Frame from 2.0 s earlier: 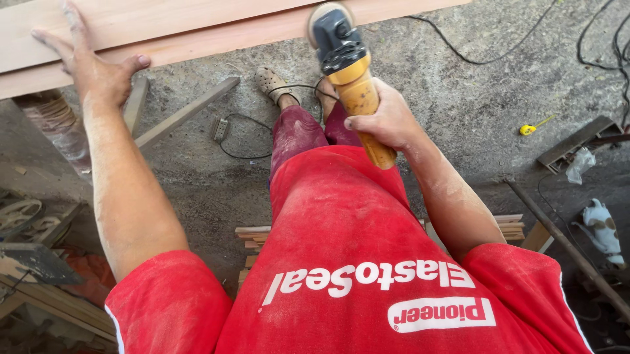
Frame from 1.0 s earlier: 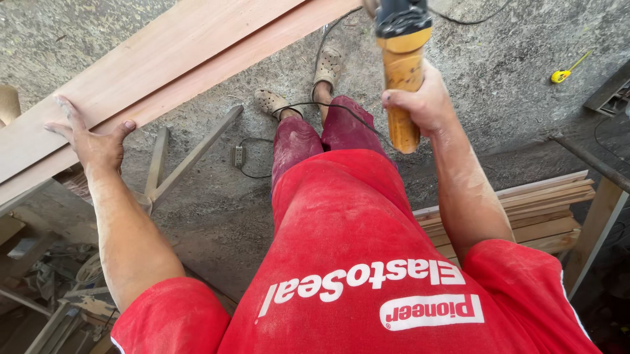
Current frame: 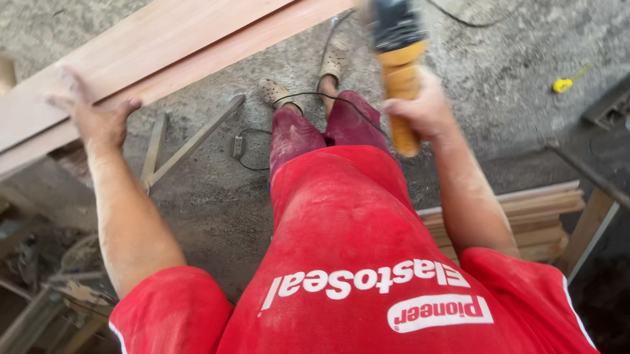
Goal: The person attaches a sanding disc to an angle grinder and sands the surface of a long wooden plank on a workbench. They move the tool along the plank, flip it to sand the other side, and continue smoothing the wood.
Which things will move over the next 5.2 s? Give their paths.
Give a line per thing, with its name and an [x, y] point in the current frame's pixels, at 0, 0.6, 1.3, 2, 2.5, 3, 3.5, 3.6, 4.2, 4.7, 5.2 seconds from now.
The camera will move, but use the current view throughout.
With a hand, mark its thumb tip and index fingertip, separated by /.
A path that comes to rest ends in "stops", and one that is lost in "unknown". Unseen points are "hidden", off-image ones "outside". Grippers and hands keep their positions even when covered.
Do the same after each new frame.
yellow and black angle grinder: [400, 67] [270, 115] [233, 127] [336, 91] [306, 104] [380, 72] [421, 55] [427, 55] [403, 56] [404, 54] [369, 73]
left hand: [139, 104]/[56, 66] [144, 101]/[79, 73] [148, 95]/[102, 96] [147, 104]/[77, 69] [146, 103]/[64, 63] [142, 108]/[66, 70] [143, 107]/[64, 69] [141, 106]/[61, 67] [141, 108]/[63, 68] [143, 108]/[65, 68] [139, 102]/[74, 75]
right hand: [385, 102]/[391, 72] [275, 147]/[276, 121] [236, 159]/[236, 132] [320, 119]/[330, 94] [301, 140]/[303, 108] [360, 106]/[370, 74] [399, 87]/[409, 57] [399, 89]/[409, 60] [390, 96]/[395, 63] [394, 94]/[397, 64] [360, 112]/[362, 83]

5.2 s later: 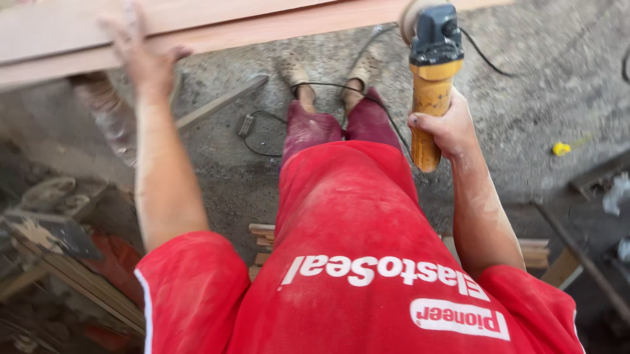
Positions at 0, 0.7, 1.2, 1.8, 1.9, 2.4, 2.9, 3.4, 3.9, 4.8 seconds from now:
yellow and black angle grinder: [433, 84] [248, 98] [344, 92] [339, 97] [365, 95] [278, 99] [294, 95] [197, 102] [230, 97] [200, 95]
left hand: [185, 50]/[129, 2] [239, 114]/[260, 100] [337, 105]/[346, 117] [331, 111]/[350, 117] [358, 110]/[368, 121] [274, 115]/[300, 114] [293, 113]/[315, 115] [190, 118]/[225, 112] [229, 114]/[259, 109] [194, 109]/[232, 108]
right hand: [413, 119]/[422, 92] [240, 127]/[251, 106] [318, 114]/[328, 98] [320, 124]/[330, 104] [344, 119]/[353, 104] [265, 130]/[272, 109] [275, 124]/[282, 107] [195, 129]/[203, 107] [219, 128]/[227, 109] [192, 126]/[200, 103]

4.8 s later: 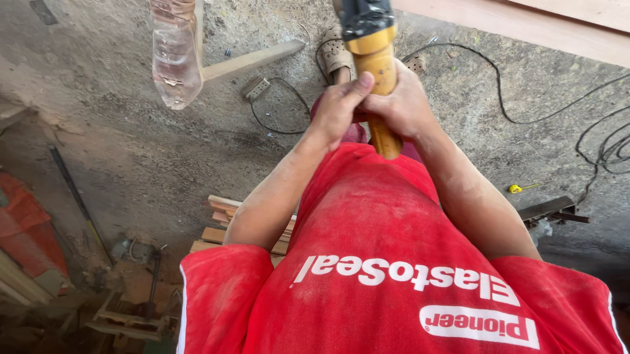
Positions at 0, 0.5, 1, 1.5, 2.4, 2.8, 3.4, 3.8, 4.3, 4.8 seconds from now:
yellow and black angle grinder: [373, 61] [482, 92] [595, 143] [497, 105] [357, 59] [480, 93] [585, 157] [628, 162] [629, 176] [575, 206]
long pinkish wooden plank: [532, 22] [532, 22] [532, 22] [532, 22] [532, 22] [532, 22] [532, 22] [532, 22] outside outside
left hand: [365, 76]/[381, 85] [471, 109]/[463, 122] [492, 217]/[534, 202] [442, 151]/[440, 145] [349, 77]/[367, 77] [471, 108]/[468, 118] [432, 68]/[445, 14] [393, 35]/[393, 32] [393, 17]/[452, 2] outside
right hand: [361, 96]/[367, 69] [460, 122]/[467, 103] [555, 162]/[550, 136] [462, 136]/[465, 111] [345, 95]/[357, 66] [461, 120]/[467, 99] [555, 177]/[553, 154] [598, 185]/[596, 161] [592, 194]/[594, 171] [545, 215]/[548, 193]

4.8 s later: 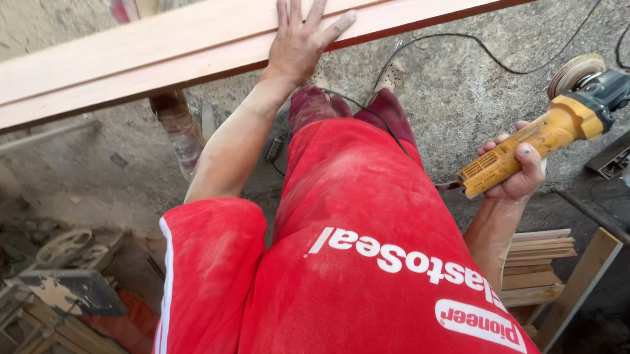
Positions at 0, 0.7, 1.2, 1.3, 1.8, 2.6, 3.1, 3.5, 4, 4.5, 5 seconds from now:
yellow and black angle grinder: [549, 130] [549, 132] [531, 104] [522, 109] [503, 120] [525, 22] [493, 43] [454, 48] [445, 54] [436, 65] [377, 94]
long pinkish wooden plank: [226, 44] [240, 54] [238, 60] [223, 59] [227, 61] [207, 40] [207, 40] [207, 40] [207, 40] [207, 40] [237, 37]
left hand: [306, 40]/[352, 18] [304, 42]/[321, 24] [309, 53]/[313, 39] [313, 61]/[316, 45] [316, 59]/[317, 46] [484, 145]/[518, 112] [467, 144]/[492, 125] [426, 157]/[448, 139] [416, 162]/[438, 150] [375, 133]/[374, 101] [256, 46]/[271, 35]
right hand: [524, 149]/[521, 129] [521, 153]/[522, 129] [504, 133]/[506, 108] [501, 134]/[505, 108] [492, 131]/[498, 105] [511, 60]/[494, 34] [475, 86]/[464, 60] [439, 90]/[430, 75] [424, 96]/[419, 78] [416, 106]/[418, 82] [372, 130]/[374, 102]

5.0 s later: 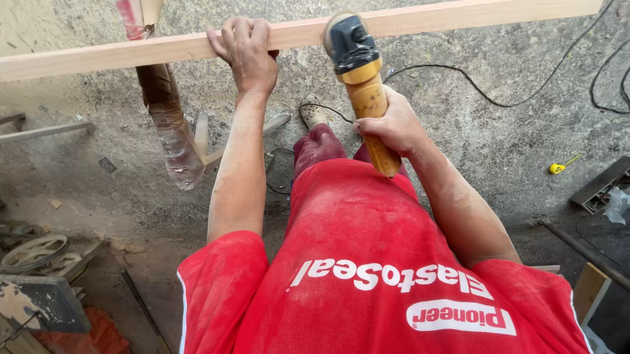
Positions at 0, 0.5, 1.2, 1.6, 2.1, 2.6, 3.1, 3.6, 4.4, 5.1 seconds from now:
yellow and black angle grinder: [364, 90] [453, 79] [496, 62] [419, 84] [503, 77] [539, 76] [510, 76] [532, 74] [572, 54] [526, 74]
long pinkish wooden plank: [236, 41] [236, 38] [170, 43] [177, 40] [240, 41] [232, 40] [229, 37] [221, 40] [240, 24] [214, 50]
left hand: [253, 45]/[267, 36] [268, 41]/[270, 33] [277, 51]/[273, 32] [282, 52]/[273, 39] [281, 46]/[265, 49] [277, 45]/[258, 38] [271, 40]/[252, 34] [267, 43]/[249, 38] [264, 24]/[251, 34] [274, 42]/[250, 37]
right hand: [358, 125]/[361, 99] [427, 107]/[434, 91] [469, 93]/[468, 85] [407, 123]/[409, 103] [478, 107]/[485, 91] [513, 103]/[520, 83] [496, 107]/[496, 86] [513, 101]/[515, 80] [546, 84]/[551, 64] [508, 104]/[510, 82]

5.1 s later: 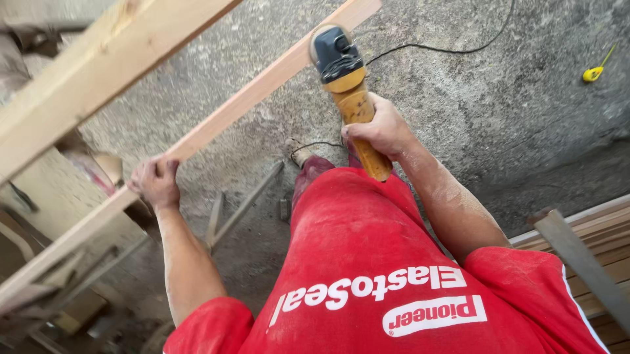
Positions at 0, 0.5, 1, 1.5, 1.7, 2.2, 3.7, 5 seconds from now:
yellow and black angle grinder: [350, 96] [296, 125] [170, 194] [196, 180] [225, 161] [209, 170] [396, 78] [240, 168]
long pinkish wooden plank: [162, 165] [136, 177] [121, 189] [118, 189] [123, 186] [125, 180] [149, 164] [110, 237]
left hand: [179, 152]/[166, 154] [165, 149]/[141, 143] [118, 185]/[109, 175] [118, 183]/[109, 174] [116, 182]/[109, 172] [116, 182]/[123, 188] [107, 189]/[110, 188] [338, 261]/[338, 259]
right hand: [347, 129]/[347, 106] [292, 151]/[297, 135] [177, 220]/[179, 201] [199, 204]/[205, 186] [225, 185]/[232, 169] [212, 197]/[218, 178] [381, 85]/[387, 69] [263, 186]/[260, 175]

